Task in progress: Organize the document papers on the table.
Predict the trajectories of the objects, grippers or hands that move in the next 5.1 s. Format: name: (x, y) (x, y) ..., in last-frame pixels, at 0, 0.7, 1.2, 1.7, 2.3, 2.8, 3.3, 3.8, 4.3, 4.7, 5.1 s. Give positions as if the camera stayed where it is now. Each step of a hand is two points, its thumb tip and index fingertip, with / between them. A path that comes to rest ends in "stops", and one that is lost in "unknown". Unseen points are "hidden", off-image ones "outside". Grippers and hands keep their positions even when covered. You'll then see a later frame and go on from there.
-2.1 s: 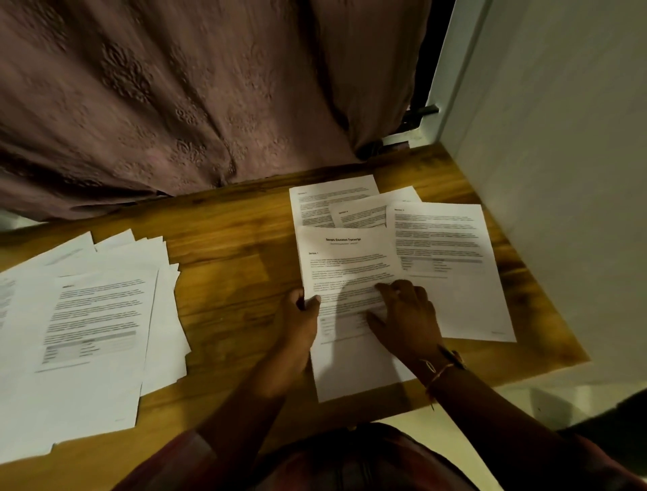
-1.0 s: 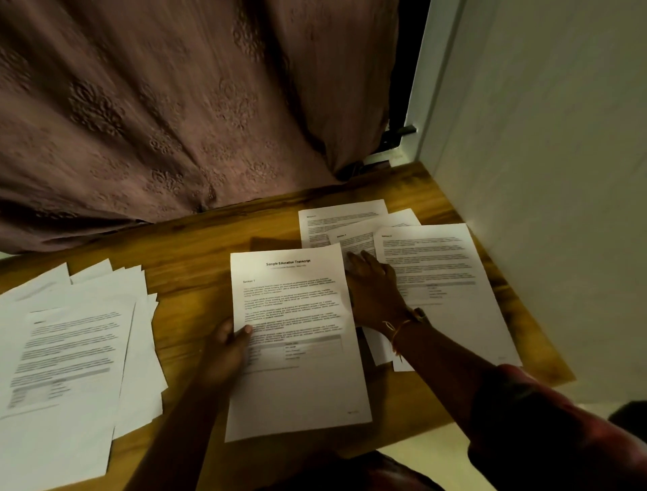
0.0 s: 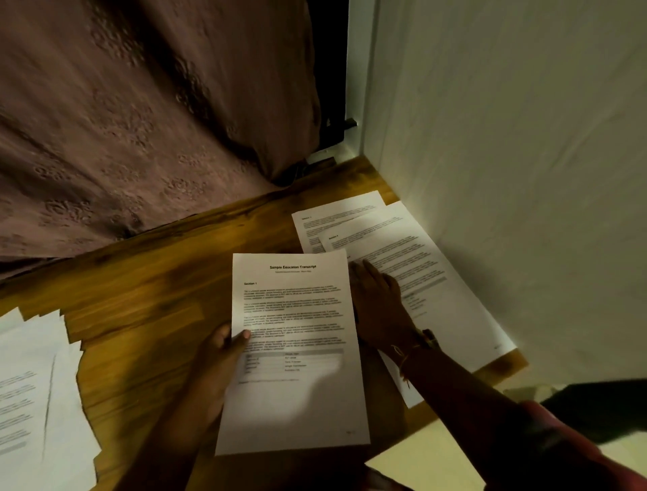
Education Transcript titled papers: (293, 347) (281, 356) (274, 372) (289, 379) (286, 379) (288, 380) (289, 364) (283, 362) (161, 400) (180, 406) (287, 378)
printed white sheet: (427, 302) (425, 307) (420, 319) (424, 315) (423, 313) (426, 312) (425, 310) (416, 308) (323, 352) (286, 357) hidden
left hand: (250, 331)/(252, 322) (238, 341)/(240, 333) (231, 369)/(232, 357) (245, 368)/(246, 358) (239, 371)/(240, 361) (242, 370)/(243, 360) (247, 348)/(248, 340) (239, 347)/(240, 337) (110, 405)/(122, 392) (123, 404)/(137, 399) (228, 362)/(227, 355)
right hand: (340, 309)/(344, 270) (338, 310)/(338, 288) (336, 327)/(332, 318) (364, 333)/(381, 305) (369, 327)/(374, 329) (373, 325)/(375, 329) (372, 321)/(376, 325) (362, 306)/(369, 311) (266, 342)/(272, 342) (239, 332)/(234, 348) (323, 338)/(325, 332)

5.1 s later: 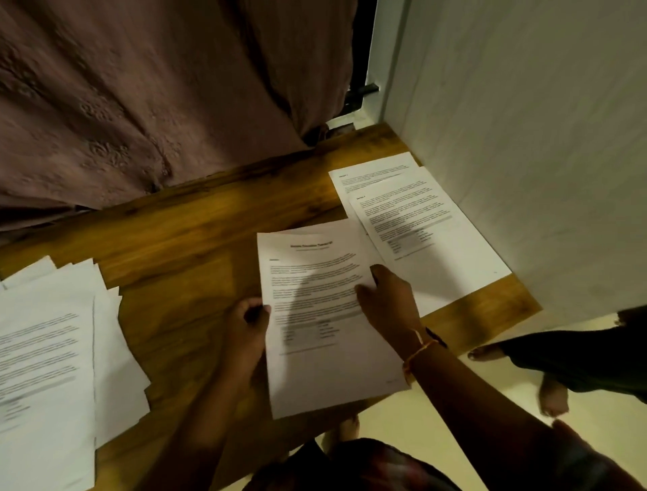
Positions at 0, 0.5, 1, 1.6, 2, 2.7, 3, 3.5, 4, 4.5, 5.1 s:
Education Transcript titled papers: (326, 319) (328, 308) (299, 307) (123, 406) (74, 424) (78, 410) (74, 399) (55, 389) (72, 418) (101, 391) (87, 389)
printed white sheet: (40, 390) (40, 390) (40, 390) (40, 390) (40, 390) (46, 390) (23, 388) (13, 397) hidden hidden hidden
left hand: (269, 305)/(265, 300) (282, 303)/(266, 291) (246, 305)/(242, 298) (33, 428)/(39, 419) outside outside outside outside outside (5, 438)/(3, 417) (19, 440)/(12, 415)
right hand: (360, 283)/(360, 279) (358, 288)/(367, 270) (328, 296)/(343, 265) (153, 369)/(144, 350) (106, 388)/(104, 364) (106, 384)/(103, 368) (103, 379)/(102, 362) (82, 377)/(86, 352) (109, 399)/(109, 366) (120, 386)/(122, 354) (102, 384)/(109, 347)

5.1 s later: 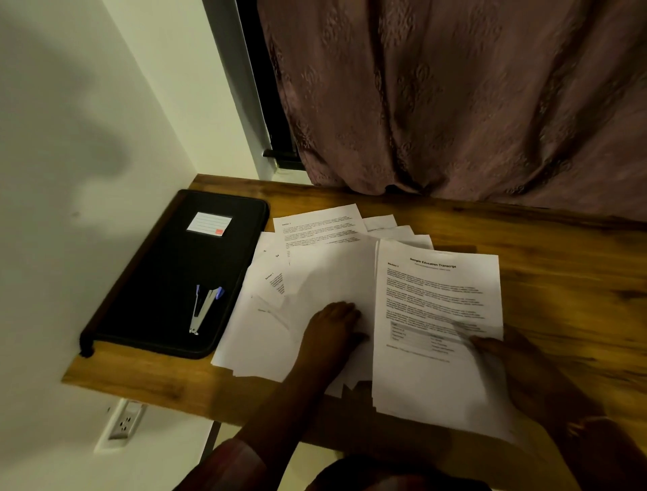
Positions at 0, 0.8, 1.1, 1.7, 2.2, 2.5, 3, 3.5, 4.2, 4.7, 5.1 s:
Education Transcript titled papers: (440, 334) (464, 286) (481, 285) (487, 276) (446, 314) (437, 339) (408, 326) (393, 302) (390, 323) (390, 336) (389, 337)
printed white sheet: (334, 283) (365, 289) (396, 311) (376, 289) (345, 334) (331, 343) (322, 343) (309, 323) (311, 343) hidden hidden
left hand: (362, 337)/(358, 316) (371, 347)/(366, 325) (363, 301)/(357, 305) (318, 255)/(324, 256) (399, 269)/(392, 266) (369, 297)/(371, 279) (320, 343)/(283, 321) (282, 304)/(289, 302) (303, 303)/(311, 301) (336, 308)/(334, 290) (328, 304)/(332, 290)
right hand: (471, 340)/(466, 312) (492, 296)/(480, 272) (502, 299)/(488, 275) (507, 290)/(492, 266) (479, 322)/(469, 301) (465, 335)/(462, 317) (431, 312)/(427, 294) (425, 293)/(418, 274) (422, 310)/(416, 291) (421, 326)/(419, 313) (421, 322)/(416, 298)

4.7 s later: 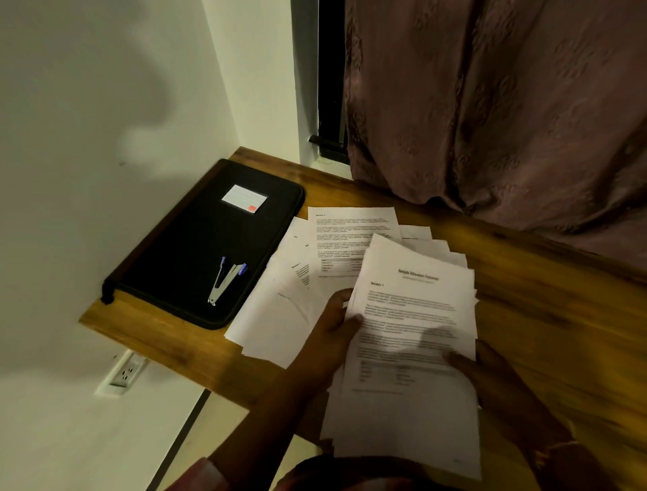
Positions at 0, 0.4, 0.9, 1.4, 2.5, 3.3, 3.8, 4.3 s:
Education Transcript titled papers: (409, 352) (408, 355) (411, 364) (410, 357) (431, 287) (565, 384) outside outside
Health Report titled sheet: hidden (324, 296) (324, 296) (334, 308) (310, 265) (599, 346) outside outside
printed white sheet: (349, 243) (349, 243) (349, 243) (364, 250) hidden (355, 259) stops
left hand: (361, 312)/(362, 293) (353, 306)/(359, 292) (315, 290)/(286, 266) (310, 286)/(299, 279) (246, 205)/(255, 202) (493, 325)/(493, 297) (602, 375)/(594, 342) outside
right hand: (443, 348)/(442, 334) (446, 345)/(444, 319) (439, 346)/(442, 326) (439, 345)/(443, 327) (465, 290)/(459, 259) (577, 371)/(589, 345) outside outside

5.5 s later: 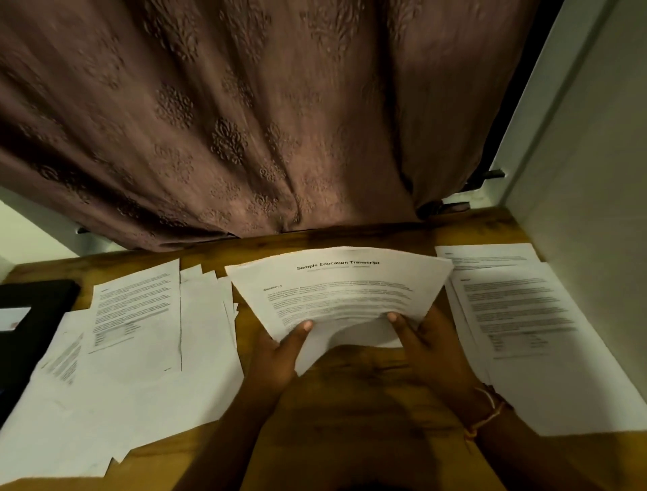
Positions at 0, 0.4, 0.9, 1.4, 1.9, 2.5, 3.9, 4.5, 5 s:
Education Transcript titled papers: (342, 302) (348, 293) (361, 297) (372, 304) (376, 299) stops
printed white sheet: (136, 326) (136, 326) (136, 326) (136, 326) (136, 326) (136, 326) (93, 316) (301, 342) (476, 390)
left hand: (312, 322)/(296, 298) (321, 324)/(307, 298) (334, 313)/(325, 300) (335, 314)/(332, 298) (337, 314)/(331, 297) (195, 358)/(183, 347) (45, 354)/(53, 345) (263, 369)/(259, 356) (436, 427)/(416, 378)
right hand: (391, 316)/(393, 290) (393, 319)/(395, 304) (408, 316)/(415, 300) (412, 315)/(421, 303) (419, 313)/(432, 301) (208, 339)/(220, 324) (150, 345)/(175, 322) (358, 348)/(373, 329) (540, 411)/(554, 388)

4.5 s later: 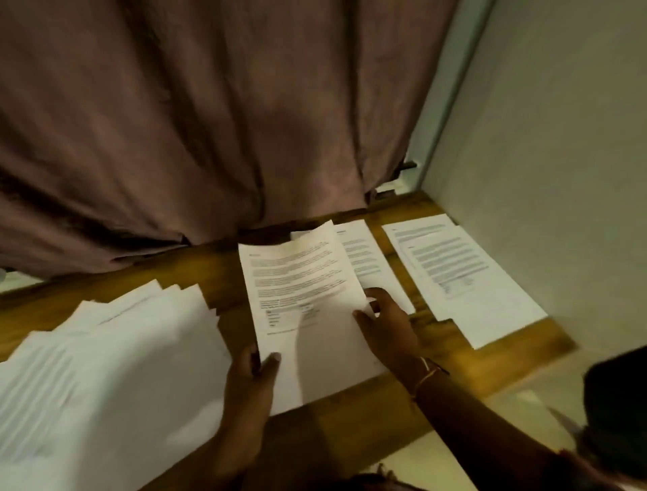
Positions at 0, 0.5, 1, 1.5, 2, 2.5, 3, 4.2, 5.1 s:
printed white sheet: (414, 230) (414, 230) (414, 230) (405, 228) (410, 227) (395, 242) (328, 247) (199, 361) (247, 385)
printed white sheet: (308, 316) (444, 320) (481, 295) (493, 295) (497, 294) (497, 294) (497, 294) hidden hidden
left hand: (276, 351)/(269, 341) (421, 360)/(396, 329) (451, 333)/(434, 315) (431, 276)/(413, 274) (423, 268)/(425, 269) (408, 255)/(405, 256) (334, 268)/(329, 267) (105, 415)/(110, 403) (122, 411)/(83, 401)
right hand: (358, 309)/(364, 291) (484, 322)/(486, 305) (498, 300)/(502, 277) (461, 306)/(467, 290) (459, 304)/(460, 283) (449, 307)/(457, 283) (449, 307)/(458, 279) (221, 352)/(218, 345) (238, 362)/(235, 360)

